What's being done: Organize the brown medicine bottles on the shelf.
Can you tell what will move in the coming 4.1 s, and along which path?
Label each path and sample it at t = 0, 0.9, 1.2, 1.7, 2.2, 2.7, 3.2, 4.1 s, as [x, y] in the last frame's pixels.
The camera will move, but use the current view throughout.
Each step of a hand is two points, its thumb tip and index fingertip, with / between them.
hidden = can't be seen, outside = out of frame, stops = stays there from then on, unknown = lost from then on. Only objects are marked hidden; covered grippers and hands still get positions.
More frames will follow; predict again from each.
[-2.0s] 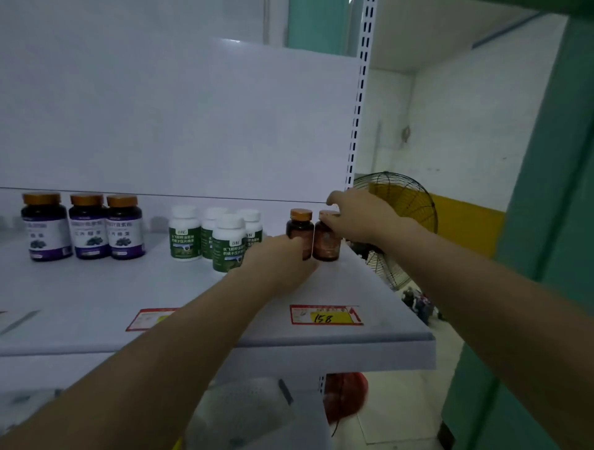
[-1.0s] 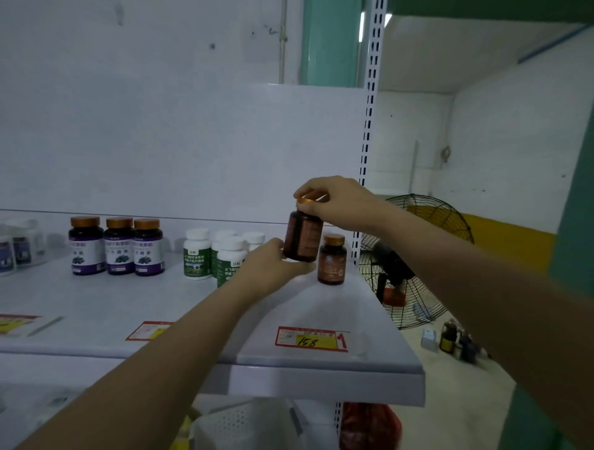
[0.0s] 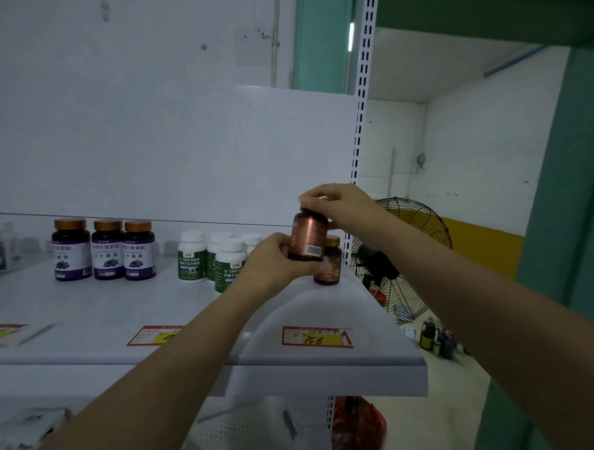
brown medicine bottle with orange cap: [309, 231] [317, 226] [319, 225] [304, 222] [310, 229] [316, 193] [331, 212] [310, 224]
left hand: [330, 260]/[307, 240] [333, 250]/[315, 236] [330, 250]/[315, 239] [326, 249]/[300, 233] [329, 258]/[318, 245] [317, 218]/[313, 181] [340, 216]/[325, 232] [315, 263]/[299, 247]
right hand: [301, 197]/[298, 199] [309, 197]/[307, 188] [305, 192]/[308, 186] [304, 192]/[307, 194] [306, 203]/[300, 198] [308, 208]/[317, 167] [330, 185]/[325, 190] [306, 198]/[301, 190]

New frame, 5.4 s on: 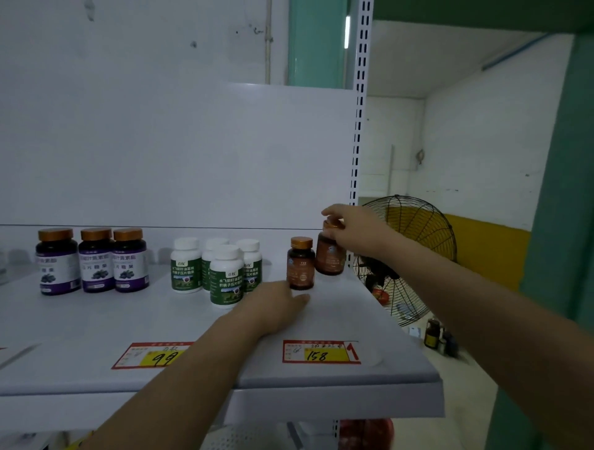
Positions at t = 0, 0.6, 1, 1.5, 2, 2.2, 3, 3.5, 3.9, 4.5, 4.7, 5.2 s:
brown medicine bottle with orange cap: [331, 248] [332, 221] [327, 227] [330, 229] [334, 228] [333, 231] [336, 231] [326, 223] [327, 222] [330, 206] [339, 180] [347, 185]
left hand: [311, 291]/[299, 288] [352, 249]/[325, 233] [347, 255]/[317, 238] [354, 257]/[330, 237] [351, 258]/[338, 242] [354, 263]/[324, 237] [357, 255]/[343, 241] [350, 249]/[321, 237] [351, 250]/[331, 237] [338, 246]/[324, 212] [333, 208]/[326, 158] [356, 224]/[337, 210]
right hand: [322, 229]/[321, 212] [313, 189]/[314, 183] [315, 187]/[319, 180] [320, 197]/[316, 190] [325, 196]/[318, 179] [317, 193]/[316, 184] [327, 205]/[329, 177] [328, 200]/[317, 203] [321, 194]/[313, 196] [323, 188]/[329, 167] [326, 205]/[350, 154] [337, 155]/[341, 164]

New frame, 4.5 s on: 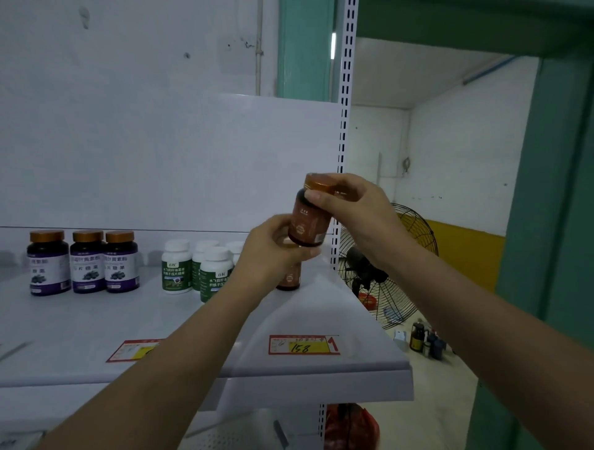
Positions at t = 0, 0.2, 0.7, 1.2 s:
brown medicine bottle with orange cap: [312, 211] [317, 188] [325, 192] [319, 224]
left hand: [321, 248]/[308, 216] [317, 212]/[310, 167] [336, 227]/[320, 215] [336, 254]/[305, 242]
right hand: [307, 195]/[313, 175] [309, 210]/[329, 165] [320, 165]/[324, 173] [309, 202]/[315, 212]

